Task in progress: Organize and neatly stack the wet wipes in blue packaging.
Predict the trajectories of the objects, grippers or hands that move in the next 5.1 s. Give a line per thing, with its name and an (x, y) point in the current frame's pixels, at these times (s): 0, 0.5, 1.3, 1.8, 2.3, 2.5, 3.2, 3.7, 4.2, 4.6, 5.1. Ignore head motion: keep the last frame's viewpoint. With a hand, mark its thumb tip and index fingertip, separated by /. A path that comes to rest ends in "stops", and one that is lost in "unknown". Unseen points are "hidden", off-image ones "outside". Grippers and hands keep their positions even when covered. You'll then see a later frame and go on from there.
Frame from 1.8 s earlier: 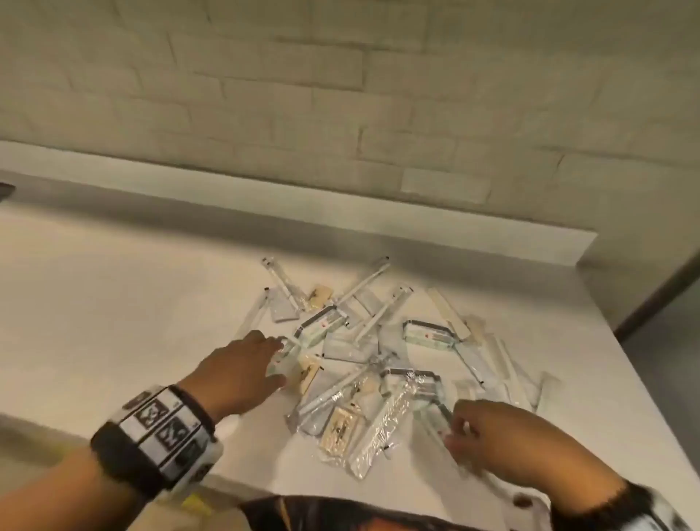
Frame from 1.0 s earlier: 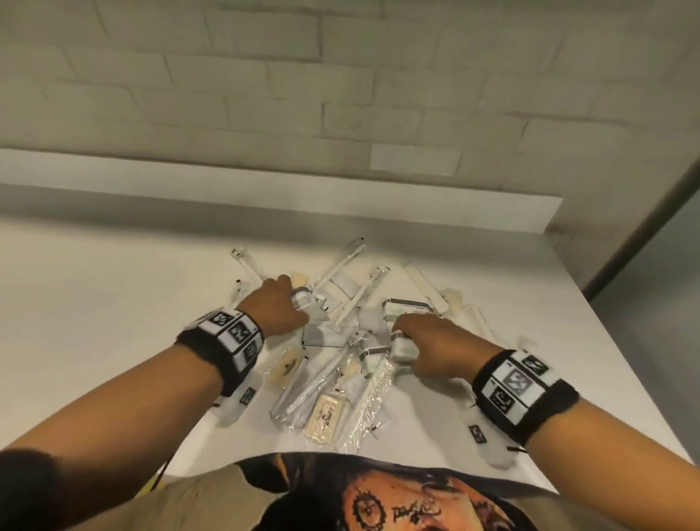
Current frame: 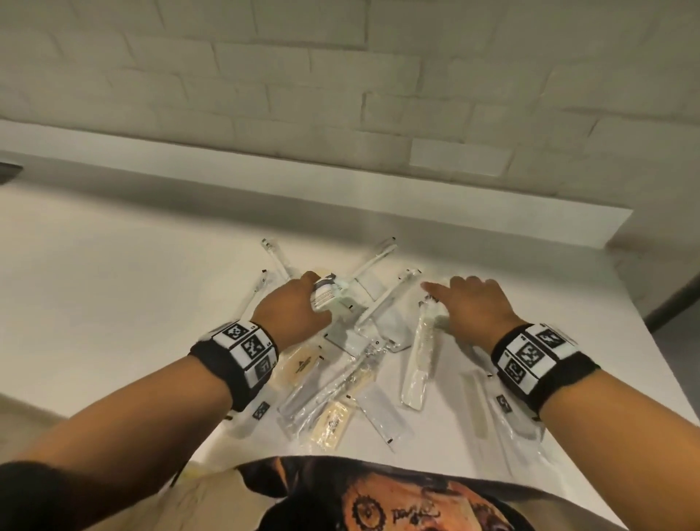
teal wet wipes pack: hidden hidden hidden hidden hidden hidden (224, 320) (237, 303) (248, 302) (234, 306) (234, 306)
teal wet wipes pack: (328, 291) (253, 266) (221, 288) (300, 292) (264, 275) (254, 294) (261, 280) (259, 288) (271, 290) (254, 290) (265, 293)
teal wet wipes pack: (435, 312) (499, 276) (252, 274) (331, 297) (268, 274) (285, 290) (321, 276) (321, 276) (325, 281) (265, 282) (263, 274)
teal wet wipes pack: (397, 378) (397, 378) (397, 378) (397, 378) (397, 378) (397, 378) (397, 378) (397, 378) (397, 378) (360, 337) (328, 300)
comb in clear wrapper: (419, 357) (436, 334) hidden hidden hidden hidden hidden hidden hidden hidden hidden
wrapped white toothbrush: (277, 258) (277, 258) (214, 246) (240, 235) (240, 235) (240, 235) (240, 235) (240, 235) hidden hidden hidden
left hand: (329, 308)/(320, 279) (261, 283)/(241, 269) (225, 300)/(218, 297) (299, 313)/(300, 308) (257, 291)/(256, 270) (241, 313)/(244, 290) (251, 274)/(261, 270) (249, 276)/(263, 274) (251, 325)/(278, 278) (242, 298)/(253, 267) (250, 287)/(261, 258)
right hand: (433, 319)/(426, 280) (518, 285)/(507, 239) (267, 285)/(270, 256) (354, 324)/(341, 289) (299, 294)/(287, 258) (316, 308)/(301, 278) (258, 339)/(247, 318) (270, 321)/(278, 300) (343, 311)/(353, 273) (278, 284)/(282, 278) (291, 248)/(279, 250)

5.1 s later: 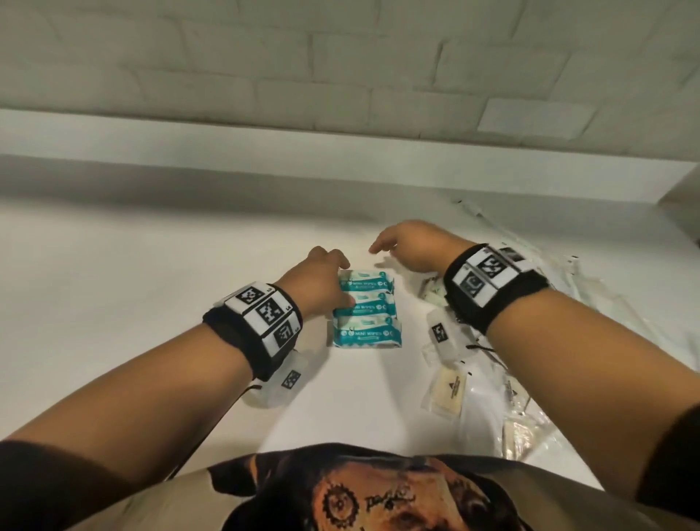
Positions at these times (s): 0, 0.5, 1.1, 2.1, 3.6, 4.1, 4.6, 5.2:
teal wet wipes pack: (367, 333) (367, 333) (367, 333) (367, 333) (367, 333) (382, 343) (380, 283) (376, 233)
teal wet wipes pack: (367, 305) (377, 309) (367, 312) (370, 310) (368, 312) (383, 314) (383, 266) (379, 221)
teal wet wipes pack: (366, 282) (366, 282) hidden (379, 287) (380, 288) (387, 290) (381, 247) (380, 204)
teal wet wipes pack: (456, 288) (454, 285) (389, 288) (381, 267) (381, 267) (369, 267) (366, 225) (368, 184)
teal wet wipes pack: (434, 291) (434, 291) hidden (434, 301) (368, 250) (365, 249) (363, 212) (367, 172)
left hand: (352, 302)/(349, 263) (368, 311)/(371, 281) (359, 301)/(356, 276) (361, 300)/(372, 267) (362, 303)/(371, 270) (381, 350)/(384, 287) (372, 292)/(383, 238) (376, 244)/(381, 204)
right hand: (394, 248)/(372, 251) (460, 296)/(453, 261) (401, 288)/(391, 276) (440, 283)/(439, 290) (388, 255)/(373, 241) (385, 259)/(372, 253) (386, 230)/(370, 225) (387, 185)/(380, 180)

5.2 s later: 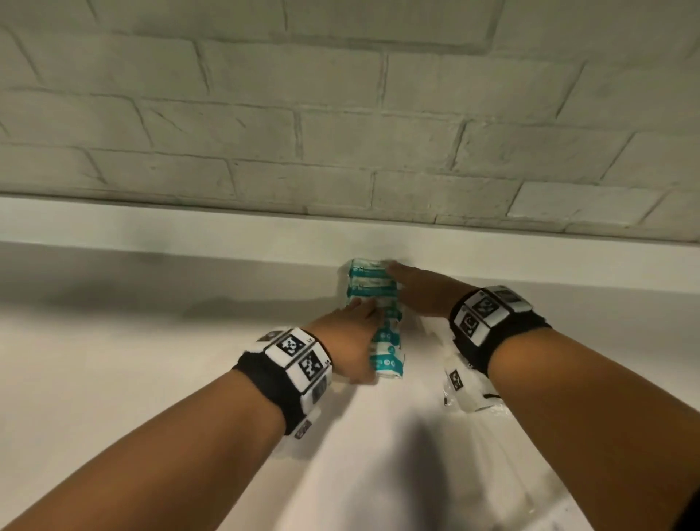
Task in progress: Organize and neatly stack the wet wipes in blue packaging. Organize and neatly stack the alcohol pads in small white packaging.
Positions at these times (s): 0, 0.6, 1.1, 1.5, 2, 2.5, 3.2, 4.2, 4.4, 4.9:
teal wet wipes pack: (383, 361) (370, 361) (370, 360) (369, 361) (369, 362) (368, 361) (363, 361) (369, 358) stops
teal wet wipes pack: (386, 336) (369, 332) (369, 332) (370, 333) (370, 334) (366, 335) (361, 334) (374, 333) stops
teal wet wipes pack: (387, 313) (373, 308) (372, 307) (372, 309) (372, 310) (367, 310) (370, 308) (375, 310) stops
left hand: (382, 376)/(389, 310) (355, 243)/(380, 281) (349, 240)/(379, 280) (338, 261)/(375, 294) (329, 277)/(362, 294) (330, 279)/(382, 301) (331, 276)/(380, 296) (370, 325)/(365, 316) (459, 435)/(458, 417) outside
right hand: (395, 285)/(387, 274) (399, 256)/(381, 279) (400, 264)/(385, 279) (404, 279)/(388, 299) (418, 290)/(416, 311) (383, 392)/(376, 308) (374, 368)/(369, 312) (468, 402)/(456, 368) (608, 529)/(590, 507) outside

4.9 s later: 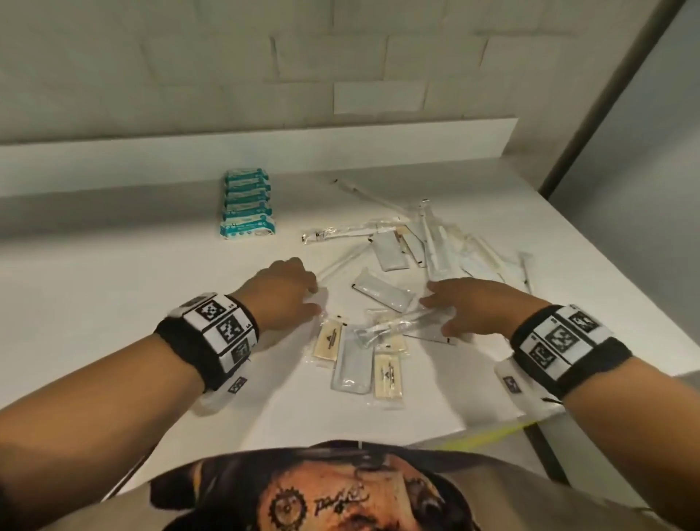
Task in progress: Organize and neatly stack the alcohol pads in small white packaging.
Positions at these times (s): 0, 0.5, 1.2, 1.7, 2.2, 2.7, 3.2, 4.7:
bunch of white alcohol pads: (353, 359) (353, 323) (358, 291) (359, 289) (407, 253) (406, 260) (404, 298) (371, 203)
small stack of white alcohol pads: (383, 291) (386, 275) (453, 259) (483, 208) (516, 228) (495, 277) (492, 288) hidden
left hand: (322, 306)/(315, 294) (372, 342)/(345, 308) (382, 304)/(342, 285) (384, 308)/(345, 292) (419, 258)/(402, 257) (414, 260)/(402, 255) (395, 313)/(423, 277) (391, 211)/(393, 196)
right hand: (445, 327)/(422, 305) (393, 288)/(394, 275) (442, 267)/(454, 243) (483, 226)/(477, 212) (518, 242)/(512, 234) (499, 294)/(499, 284) (502, 314)/(496, 275) (408, 177)/(409, 190)

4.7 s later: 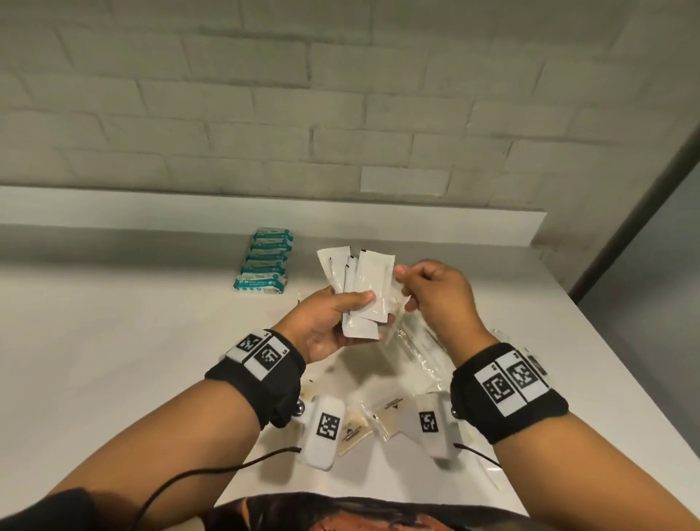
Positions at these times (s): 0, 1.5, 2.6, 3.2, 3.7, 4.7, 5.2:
bunch of white alcohol pads: (359, 287) (335, 271) (339, 256) (317, 249) (341, 270) (325, 259) (325, 252)
small stack of white alcohol pads: hidden (381, 278) (368, 285) (417, 272) (387, 278) (384, 303) (397, 282)
left hand: (375, 298)/(383, 282) (357, 283)/(365, 269) (363, 286)/(367, 273) (341, 276)/(342, 276) (359, 280)/(367, 277) (352, 291)/(356, 281) (354, 280)/(353, 266)
right hand: (396, 268)/(398, 280) (368, 291)/(381, 287) (363, 292)/(357, 275) (401, 277)/(405, 266) (370, 276)/(365, 257) (397, 303)/(381, 305) (381, 271)/(381, 258)

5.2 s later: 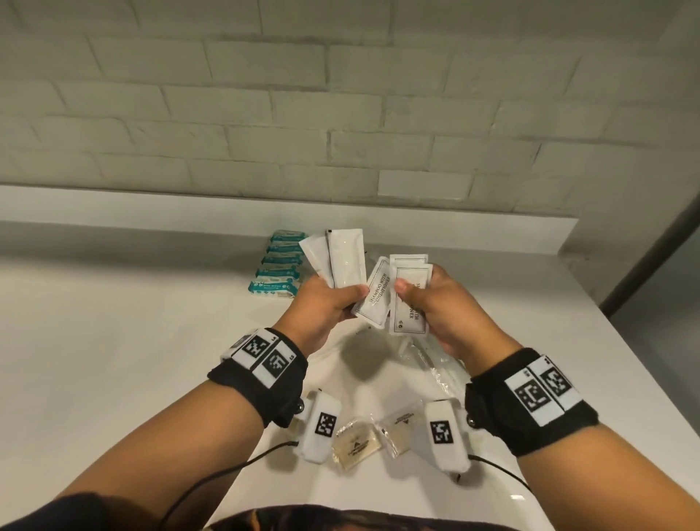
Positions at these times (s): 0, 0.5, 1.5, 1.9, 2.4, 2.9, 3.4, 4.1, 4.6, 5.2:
bunch of white alcohol pads: (337, 259) (358, 272) (309, 249) (287, 248) (341, 268) (361, 281) (377, 281) (354, 297) (367, 306) (367, 297)
small stack of white alcohol pads: (410, 293) (380, 323) (398, 317) (417, 286) (404, 273) (422, 293) (396, 302) hidden hidden hidden
left hand: (366, 289)/(365, 274) (370, 307)/(373, 287) (342, 276)/(345, 261) (331, 262)/(325, 258) (364, 269)/(365, 294) (371, 308)/(356, 293) (377, 306)/(370, 257) (355, 265)/(374, 269) (366, 255)/(410, 285) (383, 291)/(392, 292)
right hand: (394, 281)/(395, 267) (378, 346)/(374, 324) (399, 325)/(388, 311) (409, 276)/(406, 272) (394, 258)/(404, 246) (415, 280)/(420, 269) (381, 306)/(380, 283) (352, 296)/(379, 271) (349, 342)/(375, 227) (356, 356)/(376, 230)

